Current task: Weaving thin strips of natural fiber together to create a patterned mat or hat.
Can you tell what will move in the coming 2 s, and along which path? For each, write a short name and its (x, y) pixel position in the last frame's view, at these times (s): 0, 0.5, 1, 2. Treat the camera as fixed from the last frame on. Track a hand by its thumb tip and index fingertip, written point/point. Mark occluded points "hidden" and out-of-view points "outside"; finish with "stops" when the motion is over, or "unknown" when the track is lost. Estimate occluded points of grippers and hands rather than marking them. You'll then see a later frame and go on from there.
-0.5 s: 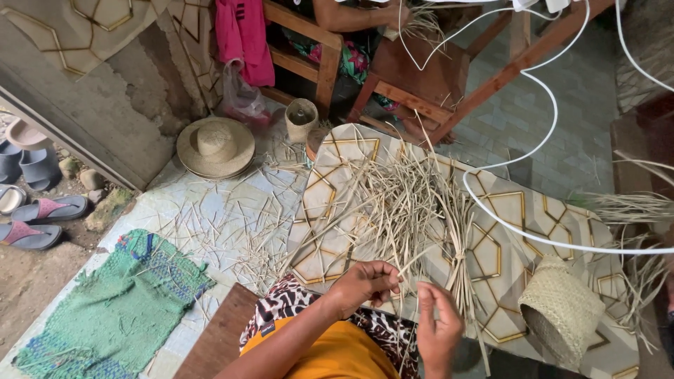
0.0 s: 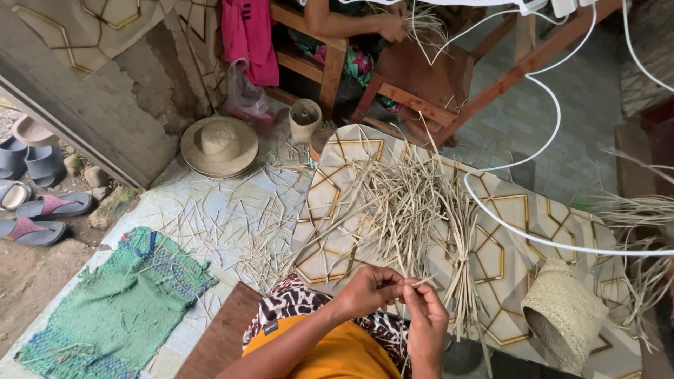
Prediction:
thin dried fiber strip: (419, 282) (445, 294) (439, 276) (407, 274)
left hand: (404, 291)/(408, 293) (406, 314)/(408, 312) (404, 293)/(403, 298) (408, 276)/(411, 272)
right hand: (407, 291)/(406, 282) (454, 297)/(454, 290) (479, 299)/(463, 289) (408, 285)/(405, 277)

